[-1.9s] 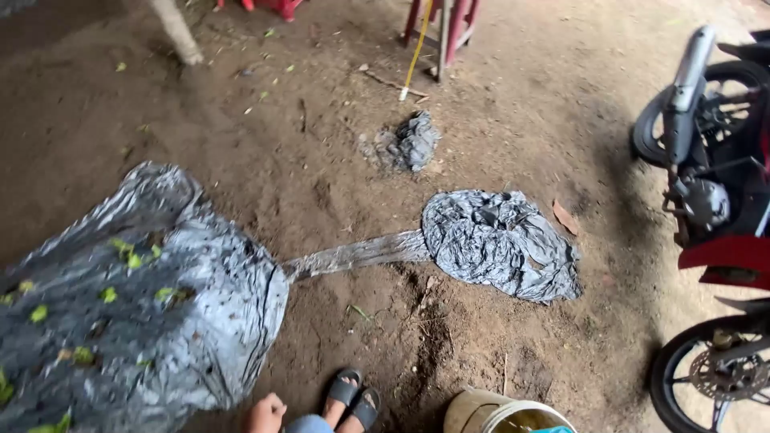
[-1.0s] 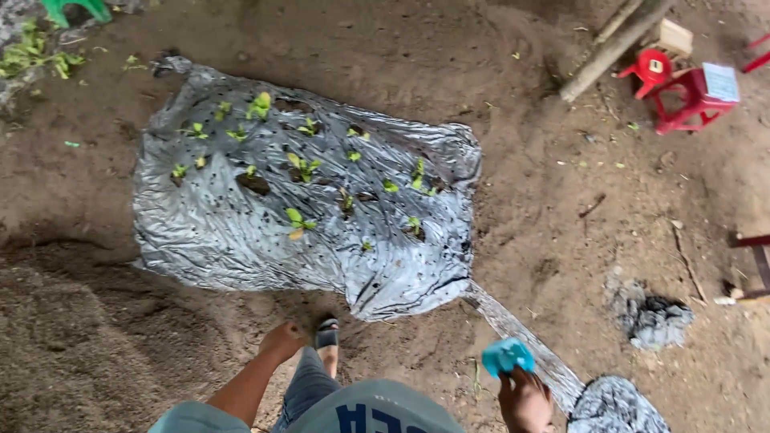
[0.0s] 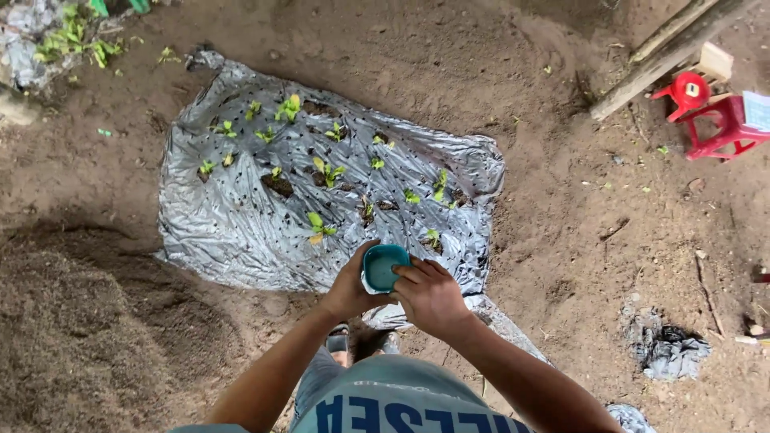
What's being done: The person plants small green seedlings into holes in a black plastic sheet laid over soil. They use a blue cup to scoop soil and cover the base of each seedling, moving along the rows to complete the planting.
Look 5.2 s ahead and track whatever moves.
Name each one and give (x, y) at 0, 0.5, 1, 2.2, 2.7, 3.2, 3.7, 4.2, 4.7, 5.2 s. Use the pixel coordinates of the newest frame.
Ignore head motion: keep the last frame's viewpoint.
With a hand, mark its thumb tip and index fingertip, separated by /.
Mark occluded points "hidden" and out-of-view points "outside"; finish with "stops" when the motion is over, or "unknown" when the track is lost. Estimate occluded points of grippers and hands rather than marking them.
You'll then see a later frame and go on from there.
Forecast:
blue plastic cup with handle: (385, 268) (408, 268) (351, 242) (204, 171) (238, 176) (204, 144) (178, 137) (210, 171) (223, 185) (158, 154)
left hand: (393, 301)/(376, 240) (426, 300)/(403, 245) (368, 270)/(346, 219) (216, 200)/(190, 153) (258, 207)/(255, 157) (217, 173)/(189, 126) (196, 162)/(158, 120) (225, 199)/(213, 151) (233, 209)/(222, 163) (176, 181)/(147, 137)
right hand: (390, 290)/(398, 291) (421, 270)/(422, 266) (348, 232)/(349, 223) (240, 135)/(245, 128) (220, 134)/(229, 142) (369, 168)/(393, 149) (409, 170)/(406, 172) (194, 159)/(200, 151) (197, 131)/(204, 131) (348, 114)/(341, 117)

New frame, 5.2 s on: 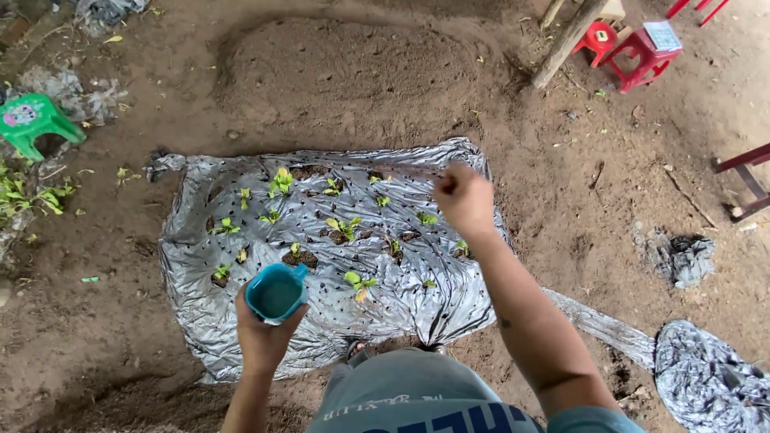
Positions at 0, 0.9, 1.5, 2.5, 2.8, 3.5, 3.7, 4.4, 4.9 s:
blue plastic cup with handle: (276, 293) (285, 293) (410, 314) (136, 354) (87, 328) (159, 285) (180, 270) (96, 259) (29, 254)
left hand: (305, 311)/(257, 281) (321, 310)/(261, 284) (439, 326)/(399, 293) (169, 362)/(110, 348) (127, 336)/(61, 322) (189, 298)/(153, 266) (207, 295)/(174, 252) (131, 278)/(79, 248) (78, 266)/(2, 245)
right hand: (449, 187)/(450, 192) (465, 292)/(468, 268) (420, 319)/(419, 320) (226, 205)/(227, 158) (210, 220)/(195, 159) (150, 279)/(154, 282) (160, 282)/(164, 283) (345, 108)/(340, 102) (444, 180)/(438, 165)

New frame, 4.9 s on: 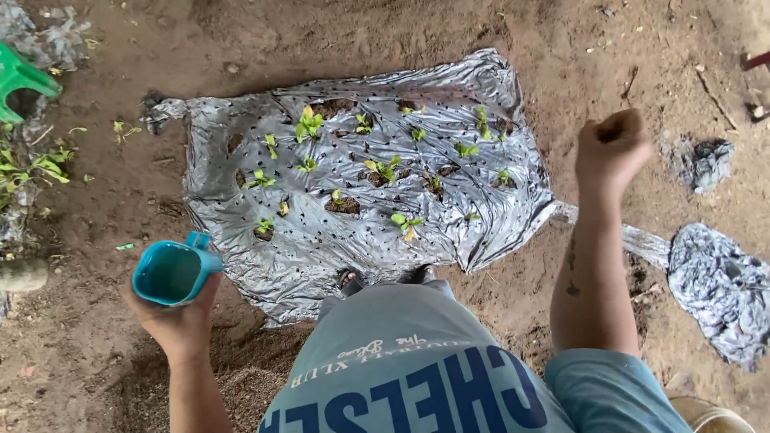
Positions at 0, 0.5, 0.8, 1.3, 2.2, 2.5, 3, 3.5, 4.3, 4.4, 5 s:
blue plastic cup with handle: (172, 272) (189, 259) (240, 256) (272, 268) (152, 319) (167, 295) (230, 256) (351, 236) (516, 207) (517, 193) (623, 212)
left hand: (219, 275)/(144, 267) (232, 266)/(158, 252) (277, 269)/(220, 250) (312, 268)/(261, 240) (200, 316)/(116, 325) (212, 297)/(133, 295) (267, 273)/(213, 248) (370, 263)/(339, 214) (518, 213)/(517, 213) (523, 212)/(523, 217) (393, 126)/(391, 113)
right hand: (596, 143)/(598, 128) (487, 173)/(502, 135) (326, 223)/(315, 215) (268, 280)/(272, 279) (405, 142)/(406, 132) (480, 170)/(488, 142) (434, 208)/(437, 179) (392, 238)/(388, 227) (530, 211)/(519, 215) (532, 206)/(522, 211) (653, 226)/(636, 228)

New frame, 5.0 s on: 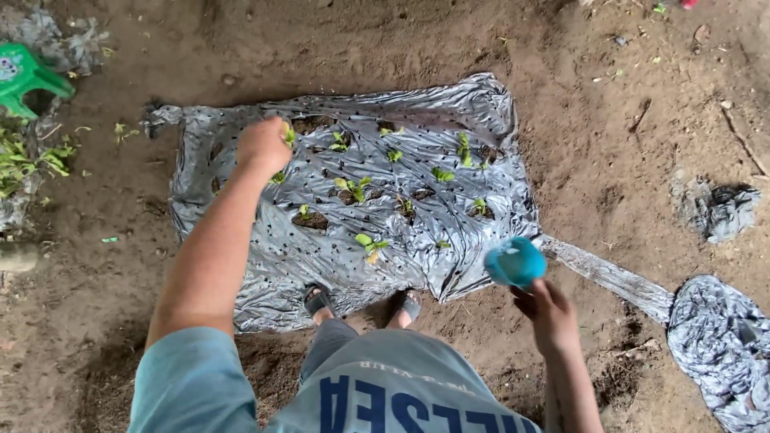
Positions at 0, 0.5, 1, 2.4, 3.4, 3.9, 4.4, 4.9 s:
blue plastic cup with handle: (515, 262) (565, 274) (482, 248) (582, 287) (386, 228) (260, 236) (212, 238) (91, 263)
left hand: (281, 151)/(283, 138) (267, 193)/(256, 166) (446, 245)/(452, 236) (418, 213)/(428, 192) (379, 276)/(386, 194) (279, 265)/(246, 208) (240, 264)/(188, 218) (144, 275)/(52, 252)
right hand: (538, 283)/(531, 281) (589, 298)/(580, 287) (500, 270)/(497, 268) (590, 311)/(585, 311) (411, 250)/(411, 252) (251, 221)/(252, 211) (319, 128)/(346, 134) (544, 168)/(544, 163)

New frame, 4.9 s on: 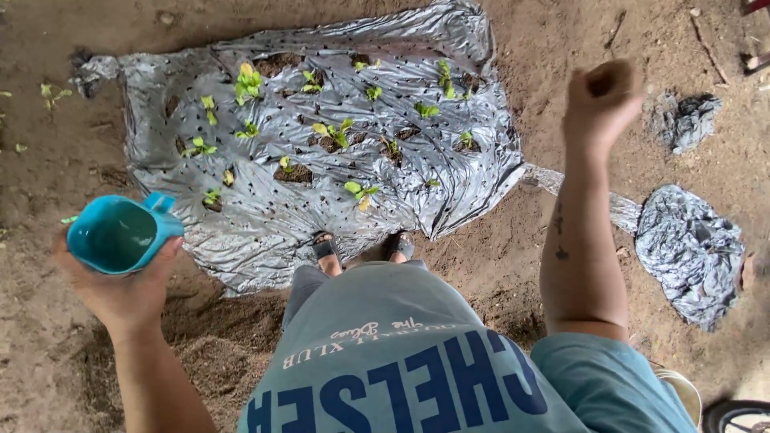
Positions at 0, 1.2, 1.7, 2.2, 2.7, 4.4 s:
blue plastic cup with handle: (119, 235) (175, 255) (151, 256) (70, 284) (65, 277) (252, 205)
left hand: (177, 241)/(74, 226) (222, 264)/(147, 236) (191, 262)/(105, 244) (132, 279)/(23, 287) (132, 271)/(14, 280) (288, 232)/(250, 177)
right hand: (585, 81)/(589, 75) (179, 263)/(184, 264) (189, 202)/(187, 204) (389, 176)/(380, 129) (457, 176)/(470, 153) (234, 214)/(243, 215)

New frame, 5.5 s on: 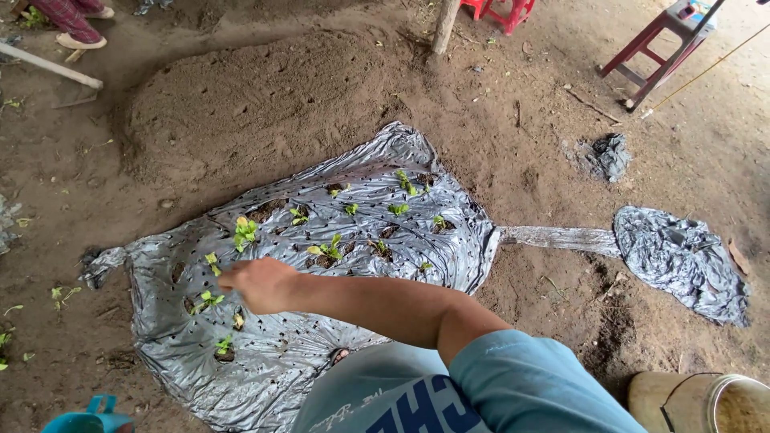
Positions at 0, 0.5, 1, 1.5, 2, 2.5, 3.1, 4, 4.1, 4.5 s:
blue plastic cup with handle: hidden hidden (185, 329) (289, 297) (326, 292) (320, 288) (255, 308) (282, 308) (295, 300) (313, 302)
right hand: (245, 294)/(230, 294) (421, 232)/(409, 219) (471, 234)/(477, 232) (395, 255)/(388, 240) (338, 296)/(345, 295) (402, 166)/(397, 178) (472, 192)/(483, 180) (379, 241)/(369, 225) (340, 275)/(330, 262) (317, 294)/(315, 291)

